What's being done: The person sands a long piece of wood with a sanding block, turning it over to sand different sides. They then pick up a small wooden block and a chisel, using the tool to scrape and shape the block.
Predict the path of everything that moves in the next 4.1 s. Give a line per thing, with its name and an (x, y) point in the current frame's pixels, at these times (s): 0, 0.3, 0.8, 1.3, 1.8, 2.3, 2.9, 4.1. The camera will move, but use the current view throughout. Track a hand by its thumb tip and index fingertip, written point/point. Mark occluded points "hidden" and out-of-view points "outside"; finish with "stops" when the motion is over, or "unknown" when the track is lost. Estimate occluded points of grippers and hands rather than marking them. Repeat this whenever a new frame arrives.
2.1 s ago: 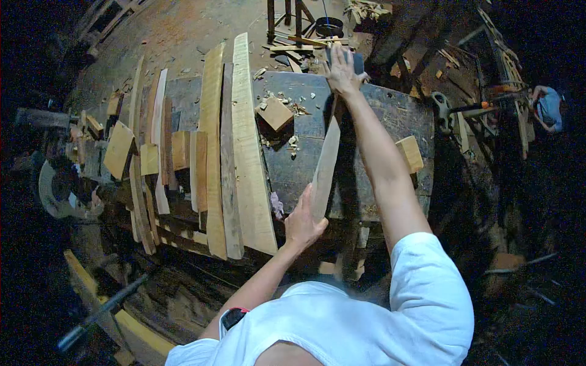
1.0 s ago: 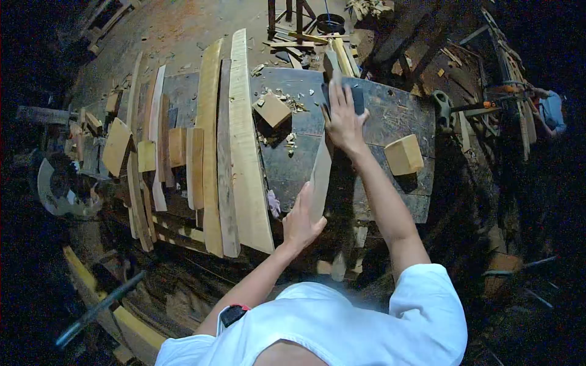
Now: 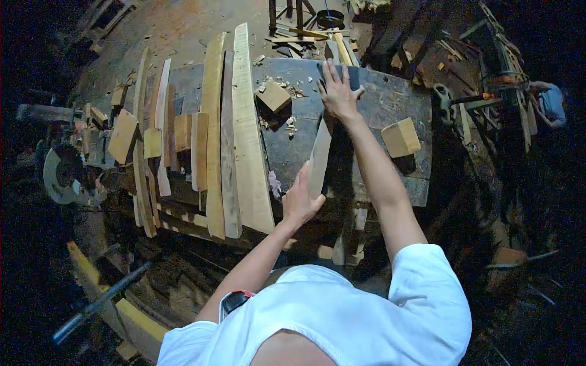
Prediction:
long curved pale wood piece: (324, 133) (328, 118) (334, 110) (324, 135) (321, 143) (323, 138) (321, 140) (327, 134)
dark sanding block: (341, 78) (328, 142) (333, 131) (341, 101) (337, 96) (311, 191) (308, 200) (293, 202)
left hand: (321, 197)/(305, 161) (318, 199)/(303, 164) (319, 195)/(305, 162) (319, 198)/(305, 164) (315, 201)/(299, 166) (304, 213)/(297, 189) (299, 212)/(292, 192) (299, 210)/(292, 198)
right hand: (318, 82)/(324, 61) (312, 159)/(313, 130) (312, 143)/(318, 117) (318, 107)/(328, 84) (314, 100)/(321, 78) (302, 206)/(294, 182) (300, 213)/(292, 191) (279, 217)/(275, 193)

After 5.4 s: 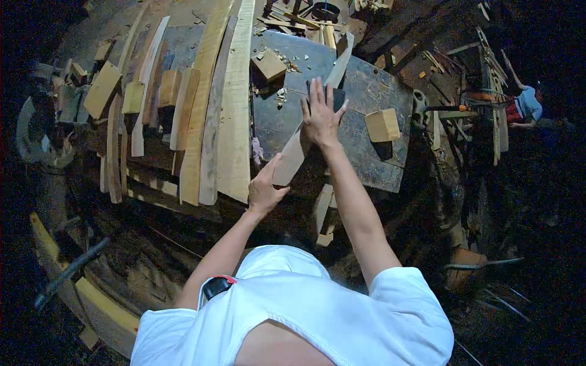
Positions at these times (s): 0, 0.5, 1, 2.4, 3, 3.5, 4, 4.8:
long curved pale wood piece: (306, 135) (311, 123) (311, 125) (342, 153) (346, 151) (307, 119) (318, 125) (314, 118)
dark sanding block: hidden (339, 85) (335, 92) (355, 180) (341, 176) (347, 173) (292, 181) (302, 161)
left hand: (286, 188)/(279, 153) (288, 187)/(280, 152) (288, 189)/(281, 153) (315, 224)/(304, 184) (318, 221)/(306, 184) (282, 182)/(300, 181) (263, 188)/(275, 170) (275, 169)/(294, 169)

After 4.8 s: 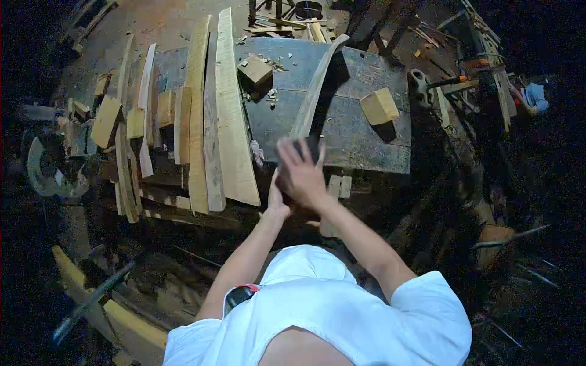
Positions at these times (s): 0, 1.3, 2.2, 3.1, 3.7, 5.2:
long curved pale wood piece: (307, 112) (305, 113) (309, 102) (301, 123) (309, 105) (312, 94)
dark sanding block: (299, 154) (292, 164) (305, 125) (323, 74) (331, 66) (348, 38)
left hand: (277, 168)/(296, 165) (295, 189)/(282, 171) (298, 189)/(281, 159) (300, 186)/(281, 148) (304, 150)/(294, 118) (306, 150)/(294, 117)
right hand: (284, 170)/(281, 145) (278, 178)/(278, 150) (291, 144)/(290, 115) (299, 80)/(307, 61) (311, 71)/(316, 53) (328, 29)/(341, 22)

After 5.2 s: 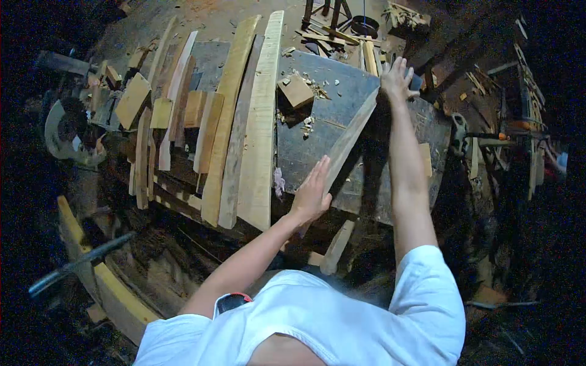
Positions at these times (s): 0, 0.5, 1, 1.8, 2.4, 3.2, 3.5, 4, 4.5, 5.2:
long curved pale wood piece: (350, 137) (351, 136) (347, 140) (349, 137) (339, 150) (325, 174) (338, 149) (334, 133) (345, 121) (343, 123)
dark sanding block: (403, 80) (405, 79) (401, 83) (408, 80) (375, 104) (355, 132) (316, 200) (313, 176) (318, 160) (322, 159)
left hand: (328, 194)/(325, 158) (327, 194)/(325, 157) (328, 194)/(326, 157) (328, 194)/(325, 157) (327, 192)/(325, 158) (305, 232)/(295, 200) (307, 218)/(298, 194) (311, 182)/(309, 162) (307, 180)/(304, 159) (307, 191)/(299, 164)
right hand: (384, 64)/(400, 58) (384, 64)/(393, 53) (384, 76)/(387, 64) (390, 64)/(395, 59) (356, 98)/(372, 83) (329, 131)/(344, 109) (293, 205)/(301, 182) (285, 186)/(297, 160) (294, 167)/(304, 143) (301, 163)/(307, 137)

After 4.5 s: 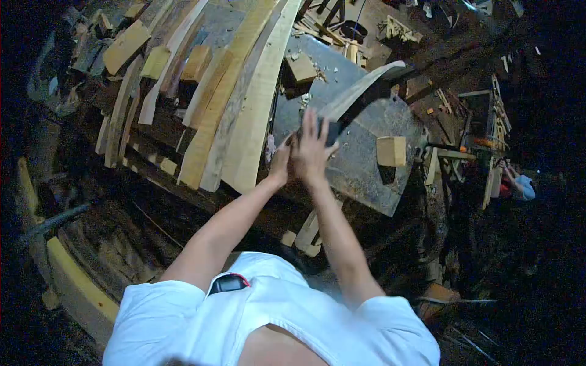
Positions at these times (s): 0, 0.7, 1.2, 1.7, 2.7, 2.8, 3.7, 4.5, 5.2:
long curved pale wood piece: (342, 102) (343, 103) (323, 120) (326, 119) (339, 107) (347, 97) (334, 113) (320, 128) (335, 116)
dark sanding block: (319, 130) (321, 129) (346, 103) (353, 99) (324, 121) (339, 107) (311, 147) (344, 109) (366, 120)
left hand: (297, 150)/(297, 131) (296, 161)/(297, 132) (302, 167)/(298, 130) (301, 168)/(298, 131) (297, 161)/(296, 137) (299, 158)/(300, 133) (297, 162)/(295, 142) (299, 164)/(300, 132) (303, 166)/(299, 130)
right hand: (294, 133)/(308, 112) (301, 131)/(311, 108) (324, 103)/(337, 84) (331, 97)/(344, 80) (302, 126)/(314, 104) (316, 112)/(330, 93) (289, 146)/(302, 124) (321, 107)/(338, 90) (353, 118)/(366, 106)

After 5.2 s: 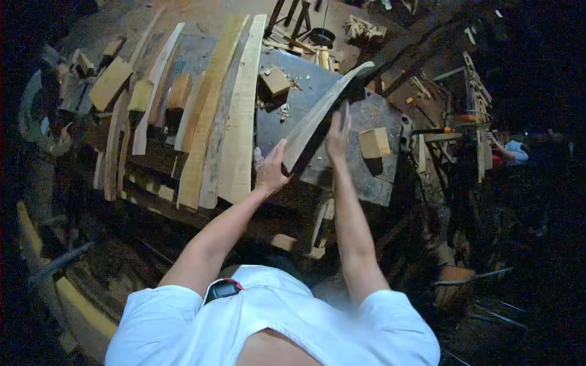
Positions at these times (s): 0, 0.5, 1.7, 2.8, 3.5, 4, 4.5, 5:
long curved pale wood piece: (313, 119) (328, 135) (326, 155) (321, 148) (324, 138) (310, 161) (311, 158) (320, 147)
dark sanding block: (342, 117) (345, 191) (348, 212) (315, 206) (320, 159) (337, 126) (333, 118) (340, 147)
left hand: (292, 172)/(282, 139) (302, 180)/(293, 142) (290, 195)/(293, 191) (278, 195)/(286, 195) (296, 206)/(289, 198) (290, 202)/(283, 192) stops
right hand: (330, 117)/(340, 105) (338, 190)/(348, 179) (342, 211)/(346, 200) (303, 214)/(307, 195) (300, 164)/(308, 145) (317, 128)/(329, 115) (317, 117)/(326, 104) (334, 147)/(345, 138)

